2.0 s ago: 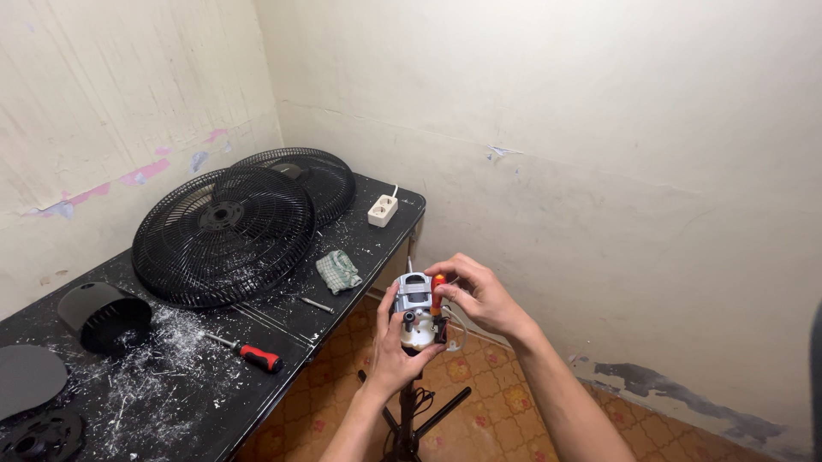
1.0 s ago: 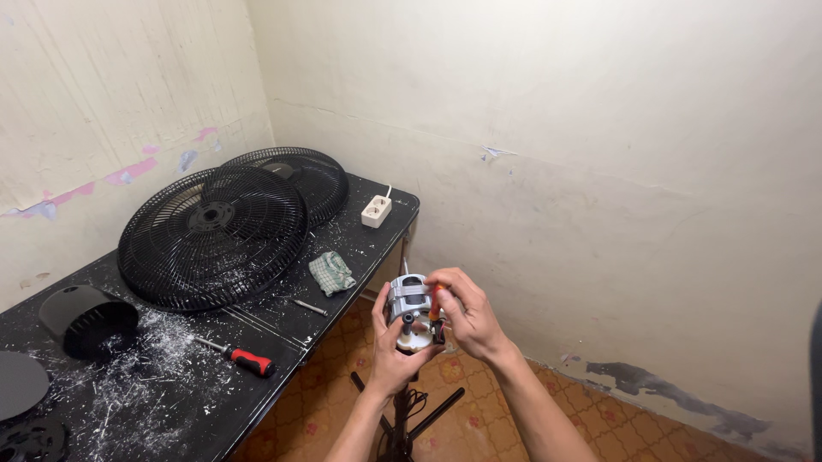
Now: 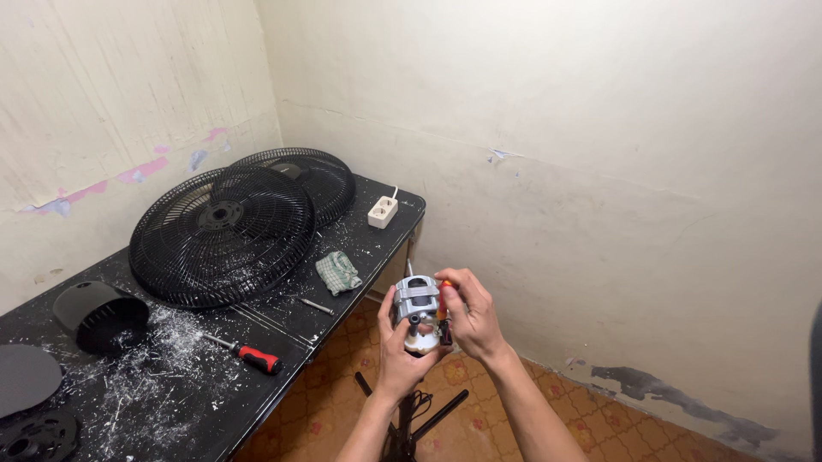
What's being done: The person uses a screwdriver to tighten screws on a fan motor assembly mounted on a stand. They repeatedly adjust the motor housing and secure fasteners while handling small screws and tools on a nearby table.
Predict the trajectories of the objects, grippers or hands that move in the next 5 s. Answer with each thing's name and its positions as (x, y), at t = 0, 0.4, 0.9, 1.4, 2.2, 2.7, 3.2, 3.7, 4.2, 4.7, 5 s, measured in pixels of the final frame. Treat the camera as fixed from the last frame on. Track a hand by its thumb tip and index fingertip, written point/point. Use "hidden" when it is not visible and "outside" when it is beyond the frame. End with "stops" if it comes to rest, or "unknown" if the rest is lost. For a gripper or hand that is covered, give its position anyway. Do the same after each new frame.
right hand: (445, 288)/(440, 277) (440, 297)/(434, 282) (449, 297)/(434, 281) (444, 300)/(438, 288) (435, 269)/(438, 296) (448, 270)/(436, 291) (451, 286)/(452, 308) (443, 267)/(447, 302) (457, 270)/(445, 301) (430, 281)/(442, 311) (454, 268)/(456, 300)

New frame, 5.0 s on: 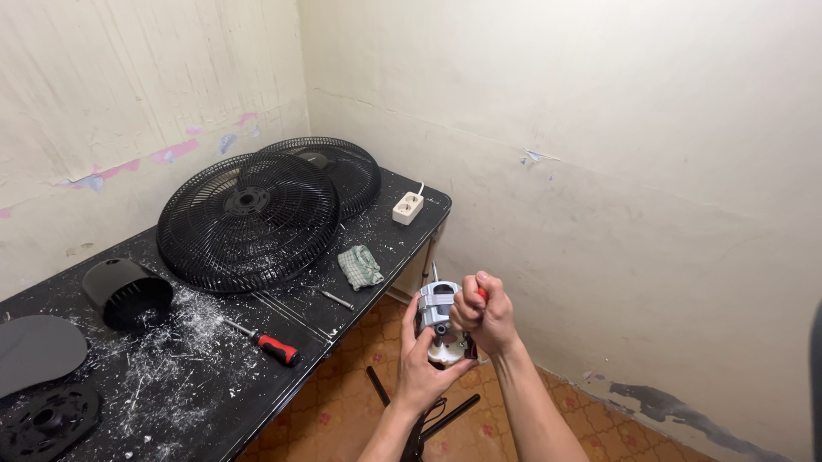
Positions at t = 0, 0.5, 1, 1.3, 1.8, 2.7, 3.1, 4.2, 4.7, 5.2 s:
red and orange screwdriver: (477, 302) (470, 309) (486, 299) (514, 313) (426, 395) (307, 330) (294, 308) (300, 319) stops
left hand: (475, 361)/(448, 333) (475, 363)/(449, 332) (473, 367)/(445, 331) (458, 368)/(426, 315) (427, 406)/(417, 391) (318, 337)/(314, 331) (302, 312)/(287, 297) (445, 376)/(430, 272) (455, 361)/(456, 290) (460, 357)/(407, 281)
right hand: (481, 272)/(482, 305) (483, 277)/(468, 306) (511, 275)/(481, 302) (539, 296)/(504, 315) (431, 409)/(440, 391) (464, 356)/(479, 333) (451, 371)/(463, 289) (457, 361)/(477, 332) (462, 356)/(469, 330) (459, 358)/(478, 329)

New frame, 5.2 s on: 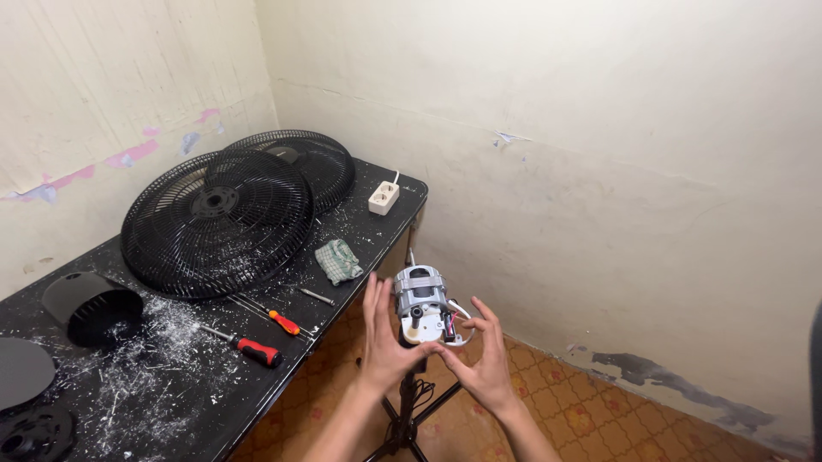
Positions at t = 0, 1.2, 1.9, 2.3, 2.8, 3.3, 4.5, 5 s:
small silver screw: hidden hidden hidden hidden hidden hidden (424, 375) (484, 370)
left hand: (441, 350)/(382, 278) (437, 341)/(398, 317) (365, 365)/(362, 360) (196, 450)/(189, 448) outside outside (410, 375)/(426, 376) (451, 358)/(467, 358)
right hand: (441, 350)/(459, 319) (453, 342)/(441, 325) (434, 375)/(437, 369) (283, 448)/(271, 443) (187, 454)/(174, 447) (191, 444)/(183, 438) (427, 385)/(419, 367) (484, 374)/(486, 363)

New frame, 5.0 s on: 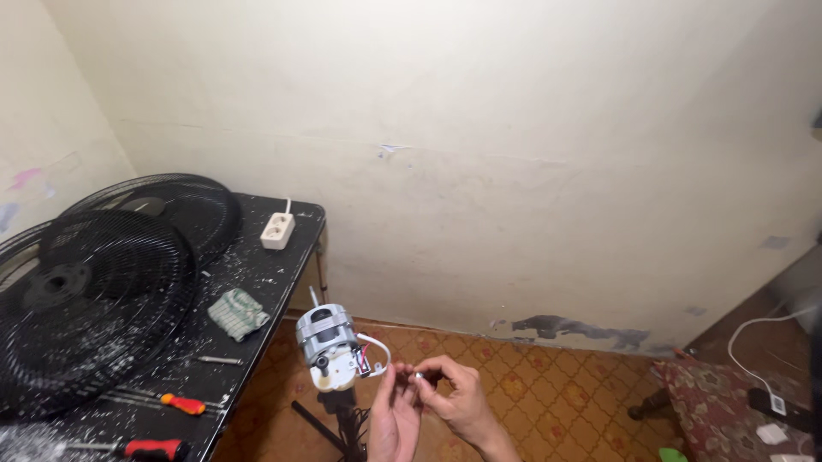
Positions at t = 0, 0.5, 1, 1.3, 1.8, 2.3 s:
small silver screw: (417, 376) (420, 385) (415, 348) (414, 354) (422, 361) (430, 368)
left hand: (385, 371)/(401, 366) (384, 344)/(425, 327) (365, 314)/(424, 283) (372, 316)/(430, 294) (390, 325)/(445, 310) (417, 368)/(427, 356)
right hand: (418, 381)/(418, 369) (420, 394)/(419, 377) (418, 421)/(427, 386) (439, 406)/(433, 388) (435, 379)/(426, 362) (433, 374)/(433, 367)

